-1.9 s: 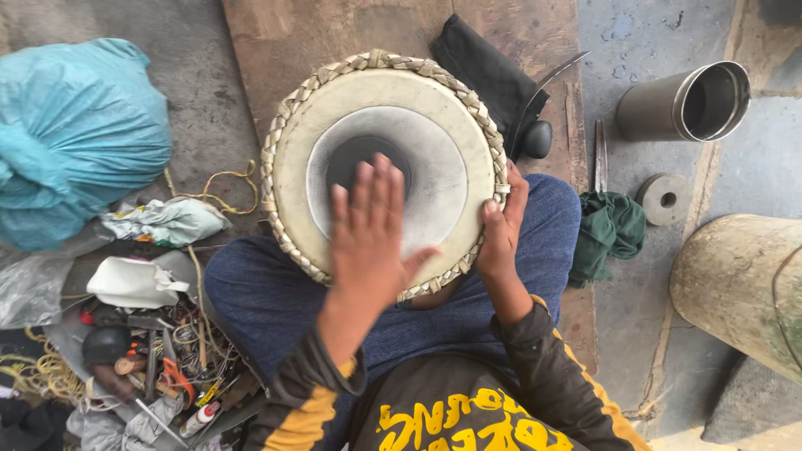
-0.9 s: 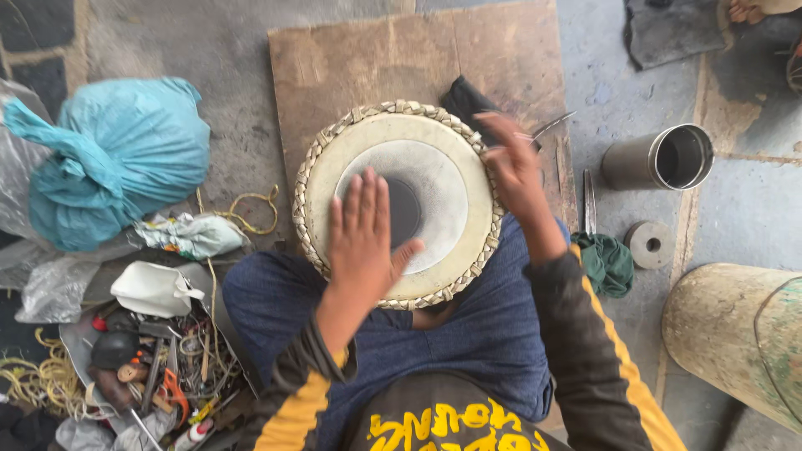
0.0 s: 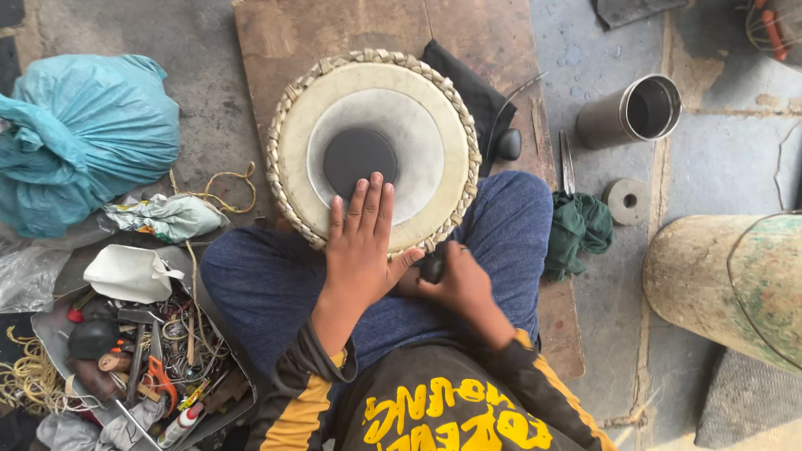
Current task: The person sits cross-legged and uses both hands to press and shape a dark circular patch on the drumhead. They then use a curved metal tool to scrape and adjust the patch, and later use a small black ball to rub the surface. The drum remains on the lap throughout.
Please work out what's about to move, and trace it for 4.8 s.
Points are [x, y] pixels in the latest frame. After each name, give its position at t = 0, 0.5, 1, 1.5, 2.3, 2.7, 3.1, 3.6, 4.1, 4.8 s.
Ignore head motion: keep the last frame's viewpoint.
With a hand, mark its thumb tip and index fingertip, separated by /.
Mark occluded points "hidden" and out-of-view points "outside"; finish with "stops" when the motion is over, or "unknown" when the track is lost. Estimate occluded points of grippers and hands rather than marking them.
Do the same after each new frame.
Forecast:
tabla drum with braided rim: [373, 157] [376, 163] [382, 165] [378, 156] [384, 154] [383, 143] [384, 147] [384, 155] [374, 112] [382, 142]
small black polishing ball: [431, 267] [519, 258] [504, 263] [486, 269] hidden hidden [321, 52] hidden hidden [343, 89]
left hand: [423, 250]/[386, 186] [430, 245]/[397, 173] [415, 223]/[368, 161] [397, 259]/[366, 203] [298, 140]/[283, 117] [300, 137]/[284, 115] [300, 140]/[282, 119] [300, 145]/[281, 123] [288, 95]/[274, 85] [297, 141]/[279, 117]
right hand: [428, 280]/[454, 255] [513, 243]/[524, 234] [501, 235]/[503, 227] [480, 254]/[477, 243] [337, 189]/[328, 157] [335, 123]/[349, 84] [349, 110]/[366, 76] [343, 206]/[342, 169] [371, 170]/[387, 139] [335, 127]/[342, 88]

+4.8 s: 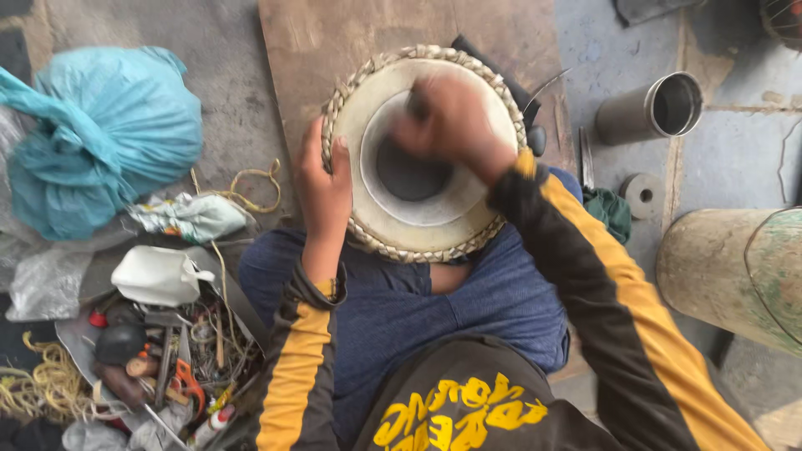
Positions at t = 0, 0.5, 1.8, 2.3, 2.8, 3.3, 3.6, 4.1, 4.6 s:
right hand: [384, 140]/[391, 102] [387, 152]/[399, 134] [401, 164]/[416, 136] [391, 222]/[394, 185] [395, 200]/[408, 160] [383, 185]/[394, 141] [383, 209]/[390, 162] [380, 195]/[390, 142] [367, 185]/[379, 127]

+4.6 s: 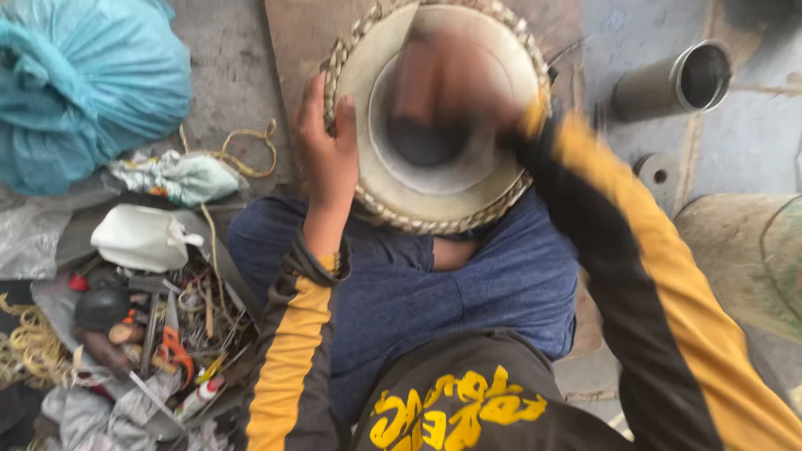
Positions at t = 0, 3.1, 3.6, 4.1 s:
tabla drum with braided rim: [436, 113] [429, 113] [421, 96] [423, 119]
left hand: [346, 99]/[319, 73] [365, 50]/[336, 29] [359, 42]/[326, 22] [357, 70]/[335, 48]

